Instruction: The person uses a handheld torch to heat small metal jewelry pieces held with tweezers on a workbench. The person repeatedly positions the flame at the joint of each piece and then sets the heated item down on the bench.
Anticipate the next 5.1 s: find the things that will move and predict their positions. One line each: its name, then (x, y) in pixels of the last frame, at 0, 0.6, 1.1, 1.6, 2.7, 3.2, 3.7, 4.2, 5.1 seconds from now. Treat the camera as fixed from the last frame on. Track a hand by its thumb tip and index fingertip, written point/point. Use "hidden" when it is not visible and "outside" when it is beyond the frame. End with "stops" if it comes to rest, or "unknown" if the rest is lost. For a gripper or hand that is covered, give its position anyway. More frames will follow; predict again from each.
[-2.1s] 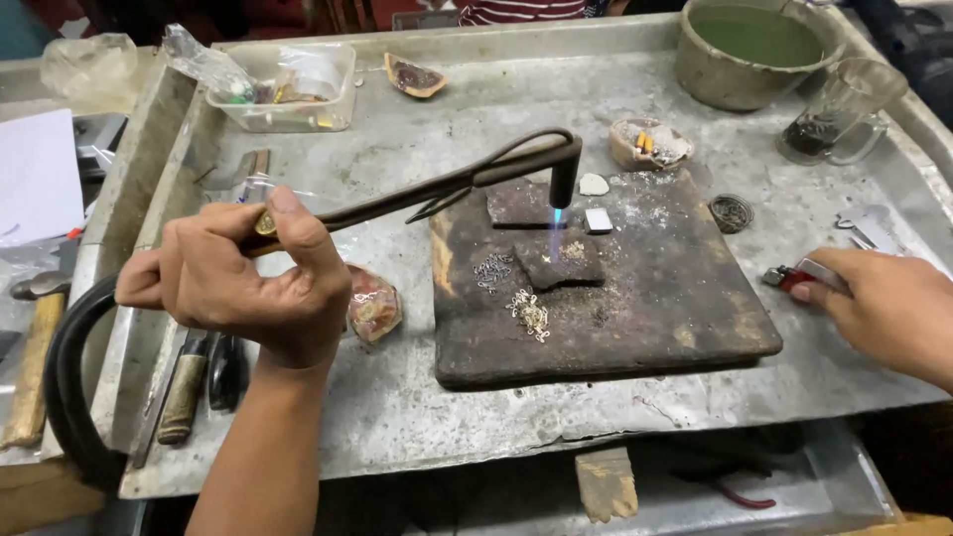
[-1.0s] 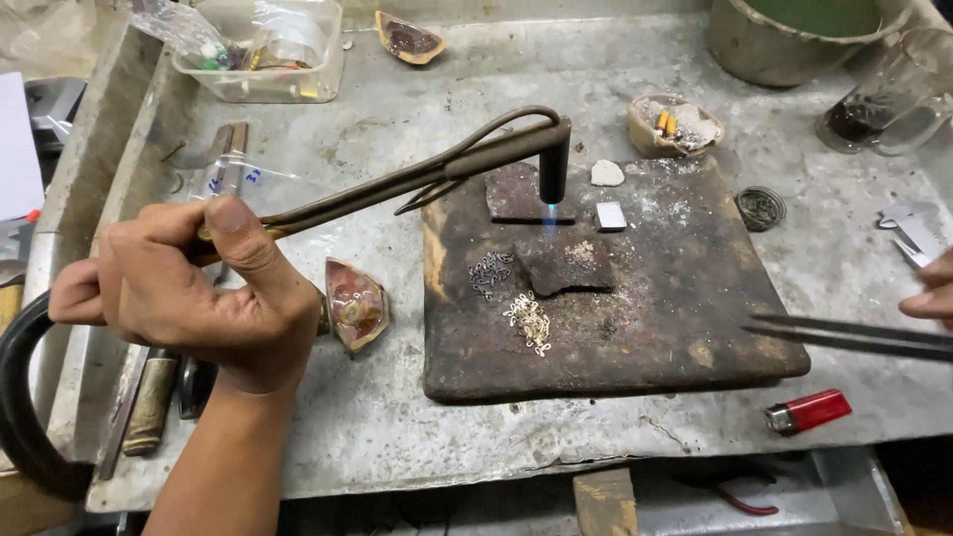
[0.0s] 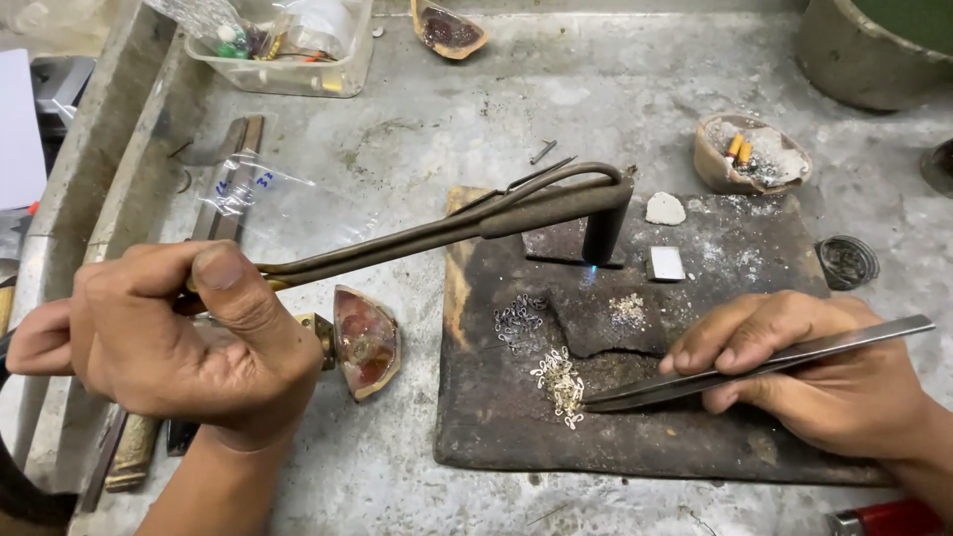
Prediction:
brass gas torch: (395, 246) (437, 292) (437, 301) (428, 305) (442, 310) (457, 317) (460, 309) (465, 333) (463, 338)
long steel tweezers: (762, 363) (780, 283) (786, 280) (801, 286) (811, 284) (813, 266) (801, 275) (804, 273) (815, 279)
left hand: (206, 249)/(221, 279) (248, 277)/(264, 305) (251, 285)/(255, 296) (247, 291)/(241, 310) (249, 299)/(249, 305) (263, 318)/(257, 293) (281, 311)/(266, 292) (290, 329)/(288, 313) (289, 326)/(287, 310)
right hand: (712, 402)/(733, 368) (740, 307)/(767, 281) (744, 307)/(766, 276) (779, 302)/(809, 271) (787, 304)/(812, 265) (744, 297)/(772, 268) (744, 297)/(772, 275) (746, 299)/(768, 273) (798, 308)/(794, 274)

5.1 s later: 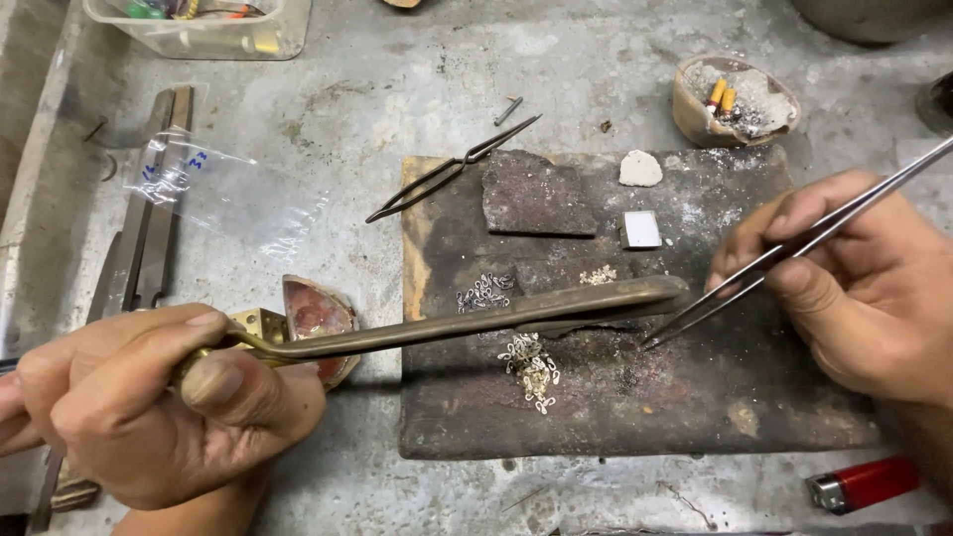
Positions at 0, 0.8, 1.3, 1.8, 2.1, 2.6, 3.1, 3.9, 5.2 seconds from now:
brass gas torch: (417, 331) (413, 331) (415, 328) (388, 318) (398, 309) (403, 311) (420, 316) (417, 322) (377, 284)
long steel tweezers: (800, 243) (816, 231) (808, 235) (827, 226) (826, 230) (804, 232) (786, 239) (784, 242) (820, 277)
left hand: (201, 339)/(212, 315) (172, 351)/(183, 315) (171, 351)/(174, 313) (160, 324)/(171, 304) (169, 328)/(179, 301) (170, 329)/(186, 299) (198, 338)/(200, 303) (211, 338)/(201, 311) (94, 308)/(161, 321)
right hand: (780, 276)/(777, 238) (767, 260)/(796, 228) (741, 265)/(778, 234) (742, 266)/(766, 237) (741, 264)/(771, 235) (739, 259)/(775, 229) (736, 260)/(772, 229) (727, 266)/(760, 232) (767, 321)/(779, 295)

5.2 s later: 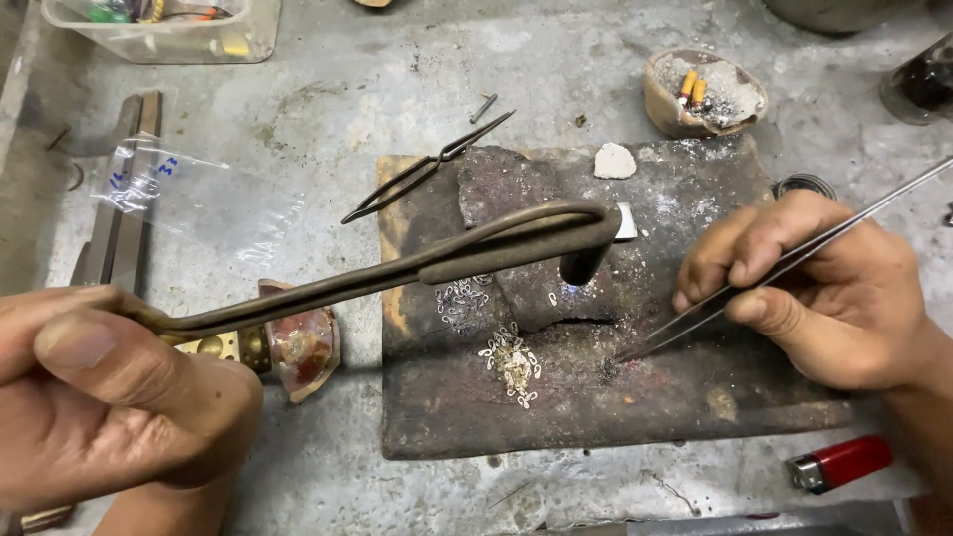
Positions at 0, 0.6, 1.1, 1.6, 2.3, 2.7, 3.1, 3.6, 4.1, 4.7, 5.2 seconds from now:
brass gas torch: (350, 284) (413, 343) (414, 338) (406, 341) (403, 336) (401, 333) (373, 322) (372, 318) (371, 313) (385, 316) (394, 319)
long steel tweezers: (785, 261) (784, 233) (760, 200) (755, 201) (752, 202) (755, 200) (807, 161) (800, 164) (795, 165) (769, 199) (752, 203)
left hand: (47, 317)/(125, 329) (172, 365)/(177, 336) (180, 362)/(177, 333) (152, 350)/(148, 340) (156, 363)/(144, 335) (140, 360)/(137, 334) (97, 352)/(123, 324) (96, 366)/(148, 337) (97, 349)/(128, 313) (150, 329)/(150, 323) (168, 341)/(170, 323)
right hand: (736, 307)/(747, 281) (723, 273)/(747, 240) (705, 216)/(695, 226) (700, 219)/(701, 226) (698, 222)/(697, 254) (703, 215)/(704, 231) (745, 152)/(756, 173) (738, 158)/(740, 181) (736, 160)/(746, 178) (719, 202)/(718, 213) (694, 223)/(709, 221)

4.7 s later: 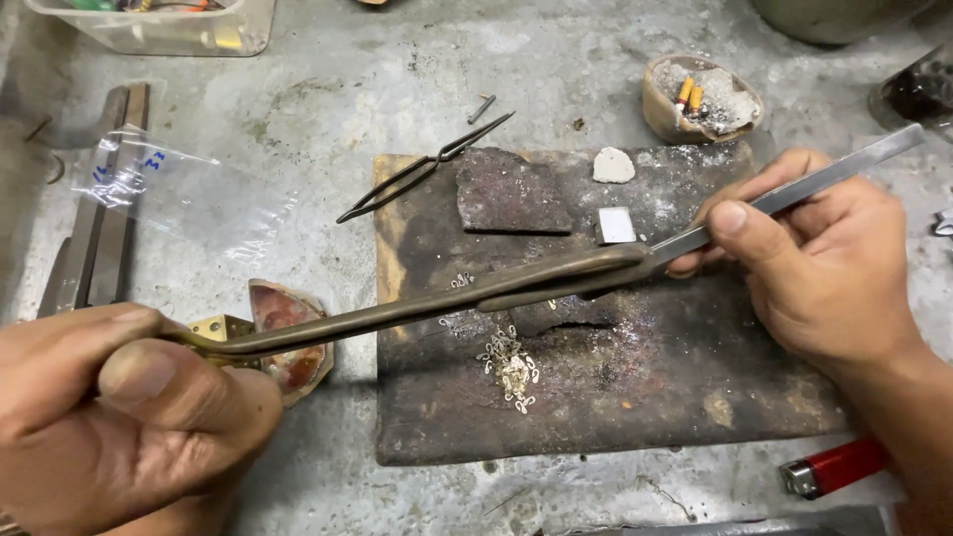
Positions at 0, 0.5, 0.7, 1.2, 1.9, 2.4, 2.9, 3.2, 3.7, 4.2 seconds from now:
long steel tweezers: (767, 204) (750, 208) (750, 210) (749, 211) (750, 209) (749, 210) (749, 211) (746, 211) stops
left hand: (133, 329)/(134, 323) (153, 342)/(155, 322) (150, 337)/(159, 325) (129, 353)/(126, 319) (140, 353)/(142, 318) (114, 347)/(101, 322) (124, 351)/(110, 323) (80, 364)/(97, 321) (75, 354)/(106, 324) (90, 360)/(107, 317)
right hand: (717, 206)/(716, 218) (692, 227)/(706, 225) (693, 226)/(708, 222) (695, 224)/(709, 220) (698, 215)/(709, 218) (691, 221)/(704, 221) (689, 221)/(701, 222) (687, 222)/(699, 222) (687, 223)/(703, 222) (686, 223)/(691, 226)

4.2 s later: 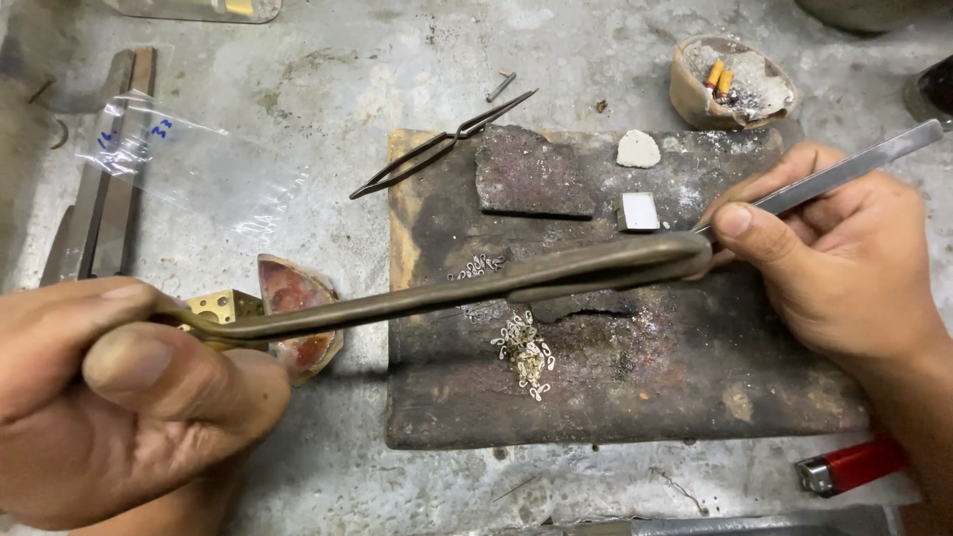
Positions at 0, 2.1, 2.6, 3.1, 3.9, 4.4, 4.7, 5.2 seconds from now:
brass gas torch: (402, 302) (351, 276) (374, 289) (379, 296) (384, 307) (392, 295) stops
long steel tweezers: (777, 201) (736, 383) (616, 390) (607, 393) (608, 390) (613, 384) stops
left hand: (101, 327)/(118, 284) (21, 304)/(81, 311) (95, 257)/(148, 358) (126, 268)/(104, 389) (91, 299)/(118, 306) (97, 295)/(131, 299) (92, 309)/(114, 301) (88, 312)/(98, 294)
right hand: (718, 212)/(723, 215) (766, 430)/(674, 381) (658, 471)/(633, 425) (674, 472)/(633, 443) (629, 459)/(620, 424) (644, 469)/(621, 439) (649, 474)/(619, 432) (650, 469)/(622, 428)

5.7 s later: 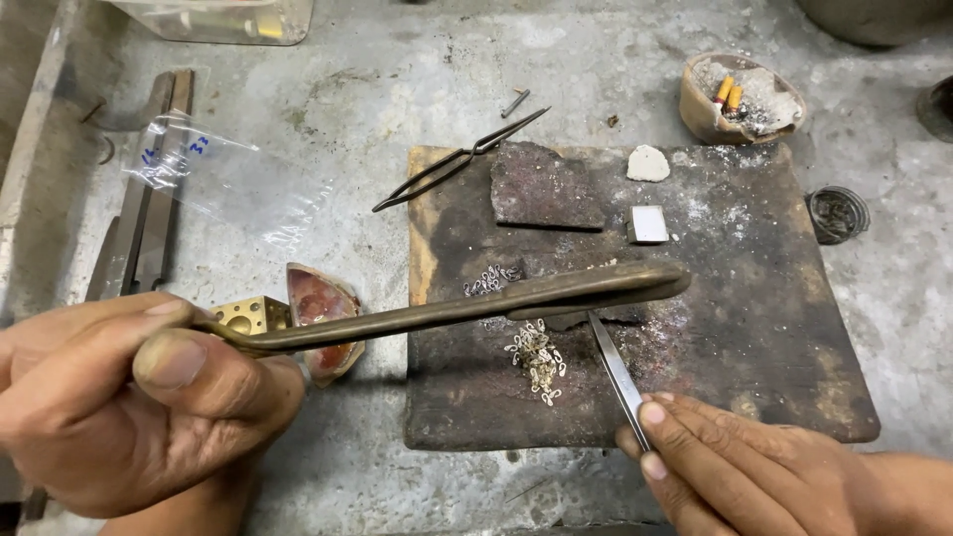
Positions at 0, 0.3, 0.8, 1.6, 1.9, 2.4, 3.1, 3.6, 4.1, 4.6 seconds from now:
brass gas torch: (417, 317) (418, 317) (419, 317) (421, 322) (419, 318) (419, 319) (415, 316) (419, 316) (389, 281) (354, 196)
left hand: (160, 307)/(187, 368) (167, 318)/(190, 332) (168, 316)/(194, 344) (172, 325)/(188, 319) (167, 319)/(188, 332) (164, 321)/(185, 327) (157, 301)/(194, 371) (167, 309)/(205, 349) (113, 298)/(170, 354) (57, 266)/(124, 284)
right hand: (659, 482)/(642, 452) (660, 482)/(639, 446) (664, 478)/(648, 445) (664, 478)/(652, 448) (666, 475)/(657, 456) stops

